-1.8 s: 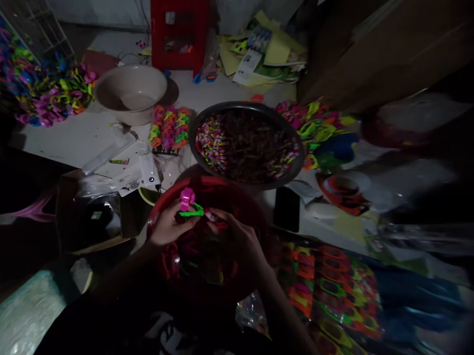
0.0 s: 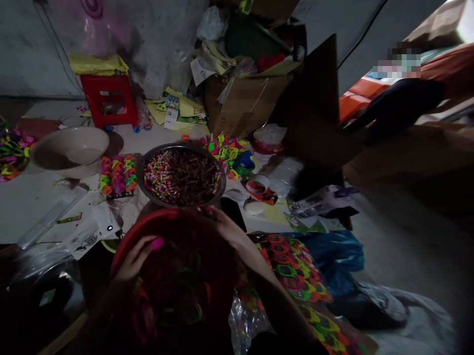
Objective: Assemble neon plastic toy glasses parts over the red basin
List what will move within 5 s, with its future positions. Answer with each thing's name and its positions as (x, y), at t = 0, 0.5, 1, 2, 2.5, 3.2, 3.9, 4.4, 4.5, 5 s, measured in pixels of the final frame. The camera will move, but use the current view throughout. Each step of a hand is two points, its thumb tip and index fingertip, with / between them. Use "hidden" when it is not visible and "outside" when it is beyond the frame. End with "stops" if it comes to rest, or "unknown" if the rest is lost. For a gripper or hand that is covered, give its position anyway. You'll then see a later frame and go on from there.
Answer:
handful of small multicolored pieces: (208, 211) (177, 239) (173, 249) (218, 222) (236, 211) (193, 244) (185, 252) (203, 232) (206, 228) (219, 214)
left hand: (150, 244)/(157, 239) (165, 247)/(166, 230) (161, 251)/(165, 238) (162, 248)/(167, 239) (162, 236)/(168, 233) (183, 251)/(183, 242) (179, 254)/(175, 249) (171, 253)/(171, 239) (159, 239)/(160, 227) (156, 245)/(156, 244)
right hand: (198, 216)/(196, 214) (174, 246)/(168, 237) (177, 254)/(163, 244) unknown

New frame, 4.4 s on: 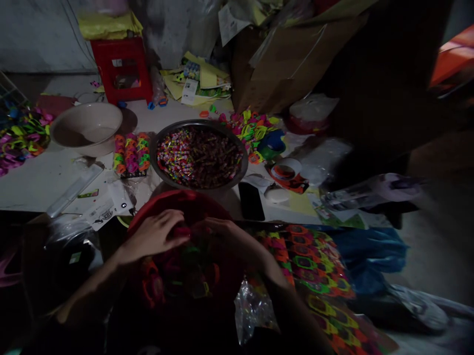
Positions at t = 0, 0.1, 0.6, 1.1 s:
handful of small multicolored pieces: (216, 213) (219, 210) (235, 195) (191, 221)
left hand: (181, 231)/(181, 218) (169, 217)/(170, 206) (166, 223)/(167, 222) (185, 227)/(181, 222)
right hand: (204, 236)/(194, 235) (218, 232)/(213, 238) (231, 201)/(227, 197) (192, 225)/(187, 219)

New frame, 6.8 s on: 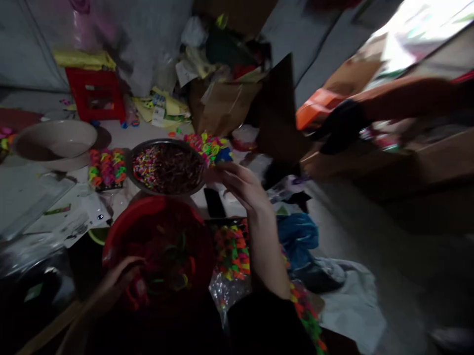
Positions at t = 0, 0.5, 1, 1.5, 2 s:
left hand: (138, 265)/(144, 263) (149, 247)/(149, 241) (154, 244)/(153, 238) (149, 240)/(148, 235) (147, 241)/(150, 240)

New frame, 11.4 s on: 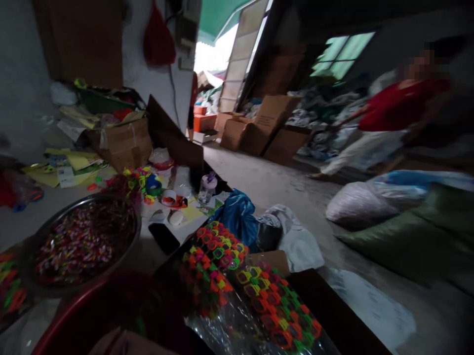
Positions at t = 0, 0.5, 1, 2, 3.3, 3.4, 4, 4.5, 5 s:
orange plastic toy frame: hidden hidden hidden (95, 312) (89, 327) (98, 323) hidden hidden hidden
green plastic toy frame: hidden hidden hidden (82, 325) (74, 346) (70, 346) outside outside (71, 342)

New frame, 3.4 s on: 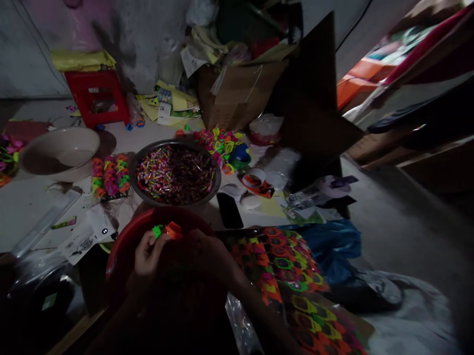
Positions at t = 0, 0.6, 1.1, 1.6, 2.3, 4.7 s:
green plastic toy frame: (158, 232) (147, 238) (156, 240) (161, 230) (154, 244) hidden
left hand: (164, 234)/(161, 238) (154, 241)/(146, 236) (164, 242)/(163, 232) (158, 240)/(158, 226) (163, 248)/(153, 236) unknown
right hand: (195, 249)/(190, 247) (198, 195)/(196, 187) (185, 245)/(178, 238) (180, 249)/(175, 237) (179, 251)/(173, 242) unknown

